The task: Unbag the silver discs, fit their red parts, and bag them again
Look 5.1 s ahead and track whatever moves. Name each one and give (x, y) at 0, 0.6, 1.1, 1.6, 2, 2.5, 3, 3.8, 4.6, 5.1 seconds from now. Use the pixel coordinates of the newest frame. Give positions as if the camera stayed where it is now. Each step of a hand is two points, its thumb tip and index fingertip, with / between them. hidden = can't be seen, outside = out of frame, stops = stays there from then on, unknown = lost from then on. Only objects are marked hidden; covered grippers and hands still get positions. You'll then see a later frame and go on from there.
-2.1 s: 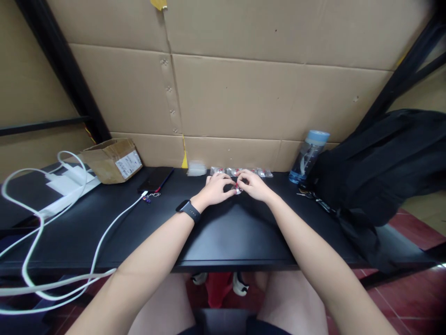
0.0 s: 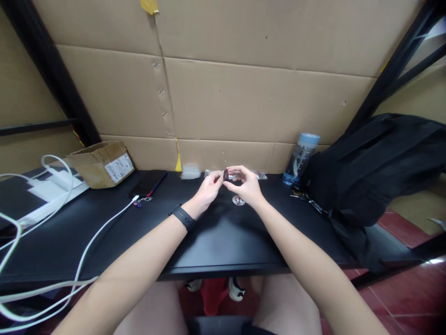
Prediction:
silver disc: (238, 199) (238, 199) (237, 201) (235, 196) (229, 181) (227, 188) (230, 184) (234, 182) (241, 176) (246, 184)
silver disc: (227, 175) (224, 180) (224, 189) (226, 186) (225, 181) (225, 187) (228, 184) (231, 182) (238, 176) (243, 183)
small clear plastic bag: hidden hidden hidden hidden hidden hidden hidden (191, 173) (208, 177) (237, 199)
small red part: (241, 198) (241, 198) (238, 192) (234, 185) (232, 179) (232, 182) (233, 184) (236, 182) (244, 176) (250, 184)
small red part: (224, 176) (219, 175) (220, 188) (223, 187) (222, 182) hidden hidden hidden hidden hidden
left hand: (227, 174)/(230, 178) (219, 172)/(223, 173) (225, 186)/(225, 188) (223, 186)/(224, 188) (223, 182)/(223, 184) (224, 185)/(224, 186) (211, 183)/(210, 183) (186, 178)/(192, 176) (205, 176)/(207, 177) (236, 212)/(233, 203)
right hand: (225, 183)/(228, 172) (229, 180)/(230, 185) (233, 199)/(234, 195) (237, 193)/(237, 196) (229, 179)/(232, 180) (227, 185)/(227, 179) (226, 191)/(225, 178) (229, 188)/(228, 176) (235, 182)/(235, 171) (243, 193)/(238, 181)

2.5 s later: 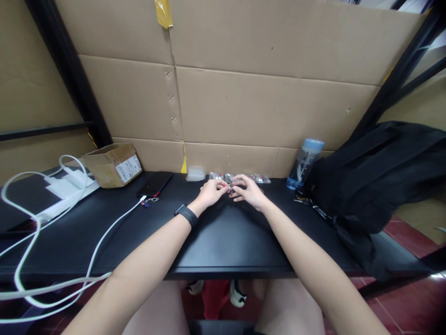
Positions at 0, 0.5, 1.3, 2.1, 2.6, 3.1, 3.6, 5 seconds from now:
silver disc: (232, 191) (234, 187) (238, 185) (246, 179) (250, 187) (258, 189) (260, 197) (247, 194)
silver disc: (229, 190) (232, 187) (235, 185) (243, 179) (247, 187) (255, 190) (258, 198) hidden
small clear plastic bag: hidden hidden (196, 175) (213, 180) (241, 202) (249, 202) (244, 199) (241, 197)
small red part: (237, 185) (237, 187) (241, 185) (248, 179) (254, 187) (262, 188) (264, 197) hidden
left hand: (229, 188)/(228, 189) (216, 185)/(215, 185) (192, 180)/(197, 178) (211, 178)/(212, 179) (240, 214)/(237, 205) (249, 221)/(257, 210) (249, 219)/(252, 209) (246, 219)/(251, 213)
right hand: (231, 187)/(232, 182) (230, 193)/(230, 181) (233, 191)/(233, 179) (240, 185)/(239, 174) (247, 196)/(242, 184) (256, 198)/(251, 187) (262, 211)/(258, 203) (247, 200)/(246, 192)

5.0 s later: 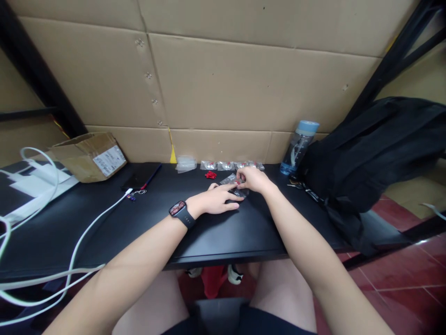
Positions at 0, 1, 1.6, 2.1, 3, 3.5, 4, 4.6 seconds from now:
silver disc: (239, 181) (232, 181) (229, 180) (225, 178) (259, 157) (251, 163) (247, 164) hidden
silver disc: hidden (232, 181) (229, 180) (225, 178) (259, 157) (251, 163) (247, 164) hidden
small clear plastic bag: (233, 185) (232, 181) (228, 180) (222, 177) (256, 156) (248, 161) (245, 162) (249, 161)
left hand: (238, 207)/(243, 201) (223, 191)/(226, 187) (219, 182)/(224, 177) (219, 181)/(222, 172) (210, 175)/(214, 168) (208, 177)/(212, 171) (207, 177)/(211, 174) (210, 176)/(211, 176)
right hand: (239, 187)/(238, 180) (243, 193)/(239, 188) (237, 184)/(230, 181) (231, 181)/(229, 178) (263, 161)/(266, 154) (251, 164)/(255, 158) (248, 171)/(249, 168) (247, 181)/(248, 176)

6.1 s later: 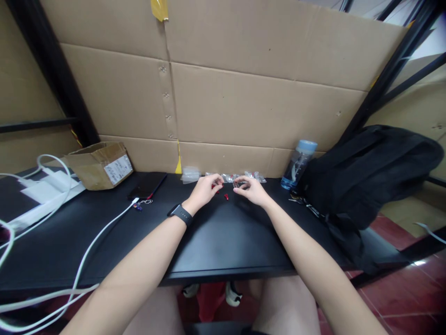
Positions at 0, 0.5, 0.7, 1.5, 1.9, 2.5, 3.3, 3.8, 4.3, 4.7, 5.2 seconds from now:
silver disc: (239, 184) (228, 182) (228, 181) (230, 183) (232, 183) (241, 203) stops
silver disc: hidden hidden hidden hidden hidden hidden (254, 190) (235, 180) stops
small red part: (217, 183) (225, 182) (225, 181) (228, 181) (235, 189) (244, 199) (243, 204) stops
small red part: hidden hidden hidden hidden hidden hidden (227, 191) (232, 182) stops
left hand: (223, 186)/(224, 185) (224, 184)/(225, 182) (223, 183)/(225, 181) (228, 187)/(226, 185) (231, 185)/(231, 180) (229, 198)/(230, 198) (228, 193)/(231, 191) (231, 183)/(230, 178) (233, 183)/(233, 180) (233, 184)/(234, 181) (233, 185)/(235, 178)
right hand: (234, 190)/(235, 183) (227, 191)/(230, 179) (226, 192)/(230, 178) (231, 186)/(232, 190) (233, 186)/(233, 190) (243, 195)/(244, 199) (253, 195)/(252, 187) (237, 190)/(237, 175) stops

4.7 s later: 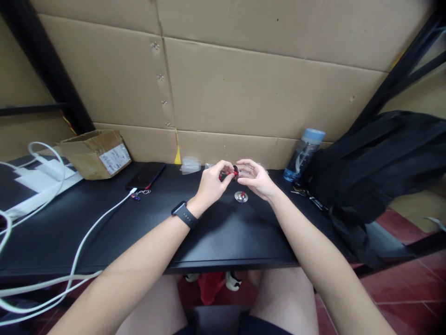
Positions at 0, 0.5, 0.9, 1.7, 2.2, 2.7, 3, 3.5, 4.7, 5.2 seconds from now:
silver disc: (236, 171) (236, 171) (235, 173) (231, 175) (231, 174) (231, 173) (231, 172) (232, 174) (232, 172) (227, 173)
left hand: (233, 175)/(233, 172) (233, 175)/(235, 168) (232, 176)/(235, 166) (230, 177)/(225, 166) (232, 175)/(223, 164) (233, 173)/(227, 168) (234, 174)/(226, 166) (236, 175)/(225, 164) (235, 172)/(223, 165) (240, 181)/(234, 168)
right hand: (239, 182)/(239, 164) (239, 182)/(239, 164) (238, 182)/(238, 165) (234, 185)/(232, 172) (234, 184)/(232, 170) (233, 181)/(232, 169) (232, 181)/(232, 170) (234, 182)/(236, 176) (235, 170)/(234, 176) (237, 171)/(236, 176)

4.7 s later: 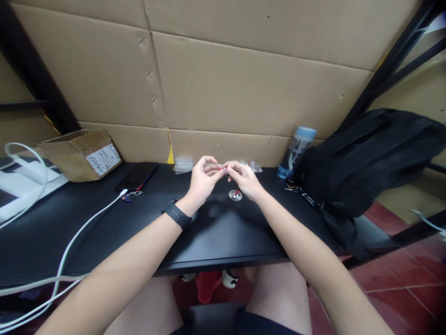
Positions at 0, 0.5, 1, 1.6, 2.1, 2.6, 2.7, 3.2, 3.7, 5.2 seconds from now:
silver disc: (236, 195) (236, 195) (236, 195) (233, 194) (226, 176) (224, 178) (224, 178) (226, 177) (236, 171) (240, 182)
silver disc: (225, 170) (220, 172) (220, 176) (222, 183) (222, 175) (221, 178) (222, 178) (223, 177) (233, 170) (237, 183)
small clear plastic bag: hidden hidden hidden hidden hidden hidden hidden hidden (183, 162) (225, 180)
small red part: (238, 194) (238, 194) (238, 194) (236, 189) (231, 173) (228, 177) (229, 176) (230, 178) (240, 172) (242, 181)
left hand: (228, 170)/(216, 164) (233, 179)/(226, 167) (227, 182)/(229, 175) (220, 182)/(221, 183) (220, 176)/(220, 177) (221, 178)/(221, 179) (221, 178)/(221, 180) (222, 179)/(222, 178) (183, 177)/(186, 173) (232, 200)/(233, 190)
right hand: (227, 169)/(227, 174) (229, 169)/(229, 174) (231, 171)/(231, 175) (235, 192)/(235, 193) (225, 175)/(228, 177) (223, 186)/(221, 170) (223, 188)/(221, 171) (223, 188)/(224, 173) (229, 178)/(231, 166) (236, 188)/(242, 180)

